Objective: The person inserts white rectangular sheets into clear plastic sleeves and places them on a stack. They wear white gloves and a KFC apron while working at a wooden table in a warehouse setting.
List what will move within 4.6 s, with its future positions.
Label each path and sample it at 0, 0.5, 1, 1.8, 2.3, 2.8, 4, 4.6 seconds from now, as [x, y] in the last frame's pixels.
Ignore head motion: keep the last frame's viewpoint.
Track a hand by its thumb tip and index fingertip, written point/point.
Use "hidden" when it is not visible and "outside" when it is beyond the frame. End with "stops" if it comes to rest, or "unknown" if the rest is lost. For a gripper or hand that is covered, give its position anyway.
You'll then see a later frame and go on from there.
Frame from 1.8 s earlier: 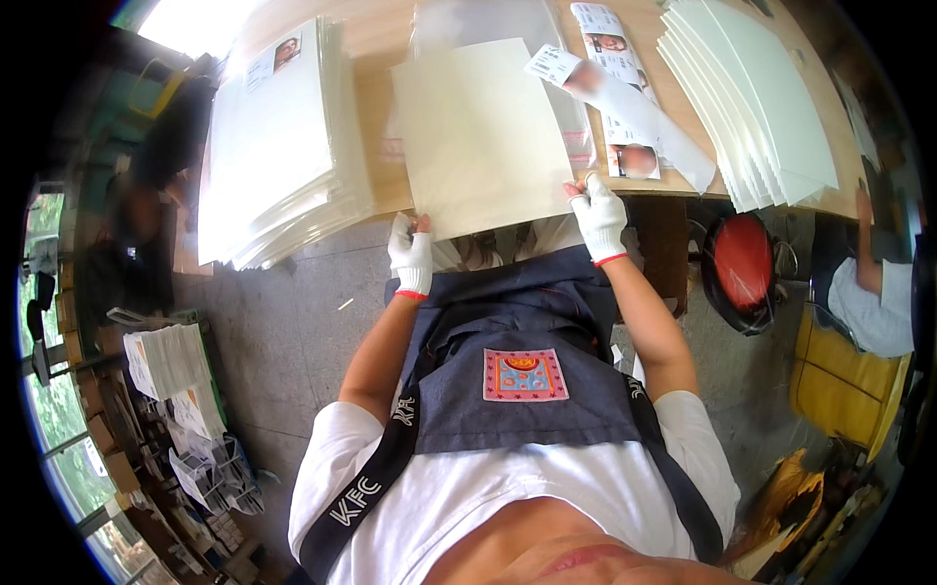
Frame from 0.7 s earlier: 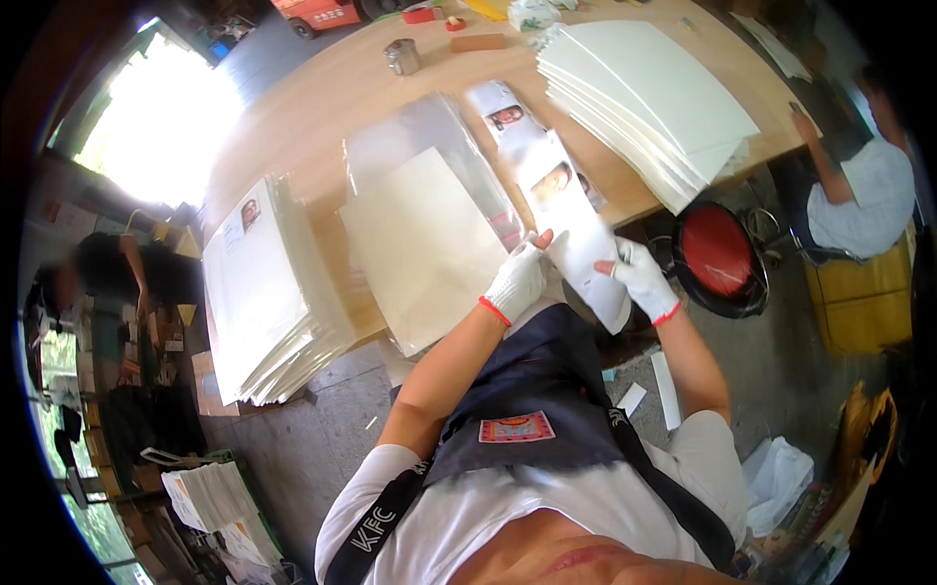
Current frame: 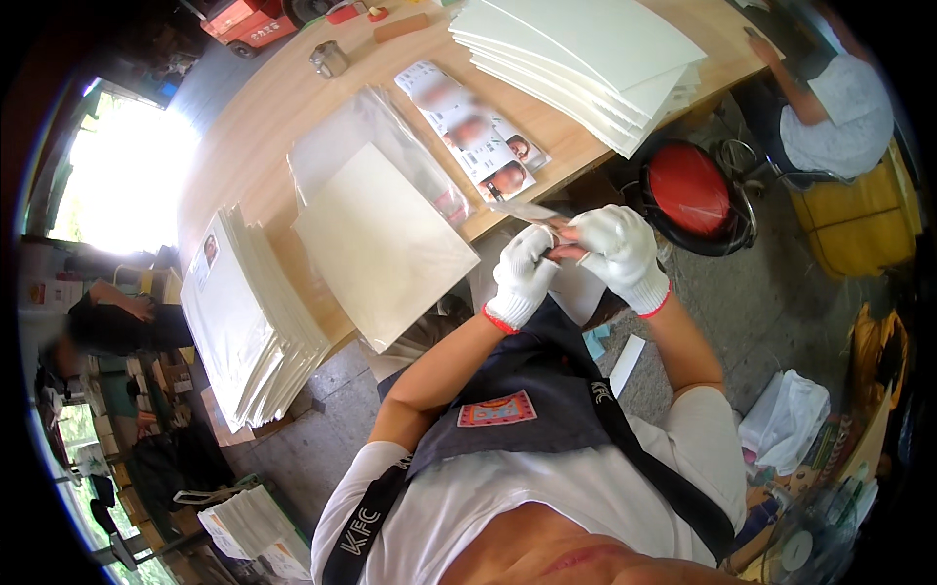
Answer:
cream sheet packed in clear sleeve: [384, 244] [384, 244] [384, 244] [384, 244] [384, 244] [384, 242] [223, 322] [223, 322]
portrait sticker label: [530, 214] [668, 185] [422, 179] [378, 184] [369, 192] [358, 186] [208, 256] [208, 256]
white label backing strip: [574, 285] [577, 250] hidden hidden hidden hidden hidden hidden
left hand: [559, 250]/[546, 252] [556, 248]/[554, 251] [409, 249]/[401, 236] [361, 206]/[348, 195] [359, 208]/[342, 193] [382, 345]/[373, 345] [291, 426]/[283, 424] [369, 350]/[369, 337]
right hand: [572, 249]/[571, 236] [708, 169]/[707, 177] [463, 171]/[450, 165] [405, 173]/[391, 172] [356, 192]/[355, 171] [494, 245]/[515, 258] [538, 132]/[530, 134] [693, 50]/[686, 63]

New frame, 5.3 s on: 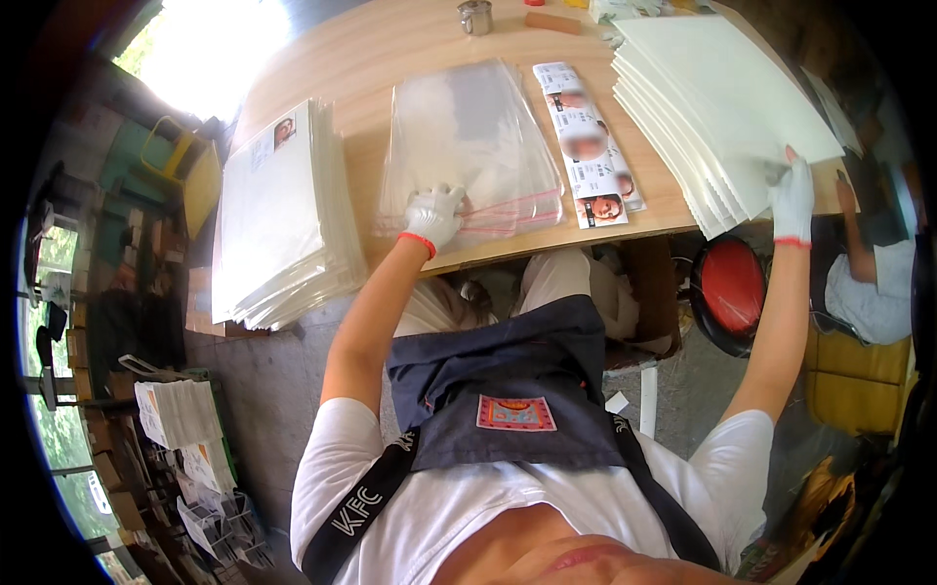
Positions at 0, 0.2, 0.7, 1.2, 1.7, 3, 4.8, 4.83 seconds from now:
white rectangular sheet: [728, 95] [624, 171] [565, 286] [567, 250] [543, 258] [477, 176] [466, 233] [464, 235]
clear plastic sleeve: [466, 146] [466, 146] [447, 151] [445, 149] [442, 149] [462, 188] [464, 221] [462, 224]
left hand: [454, 216]/[459, 200] [439, 209]/[445, 194] [446, 203]/[450, 196] [424, 200]/[435, 185] [464, 215]/[434, 206] [441, 298]/[452, 294] [395, 307]/[397, 303] [394, 305]/[392, 298]
right hand: [785, 152]/[781, 142] [744, 221]/[729, 203] [665, 311]/[647, 300] [652, 299]/[640, 295] [629, 316]/[614, 308] [454, 295]/[458, 289] [605, 234]/[609, 241] [612, 229]/[619, 236]

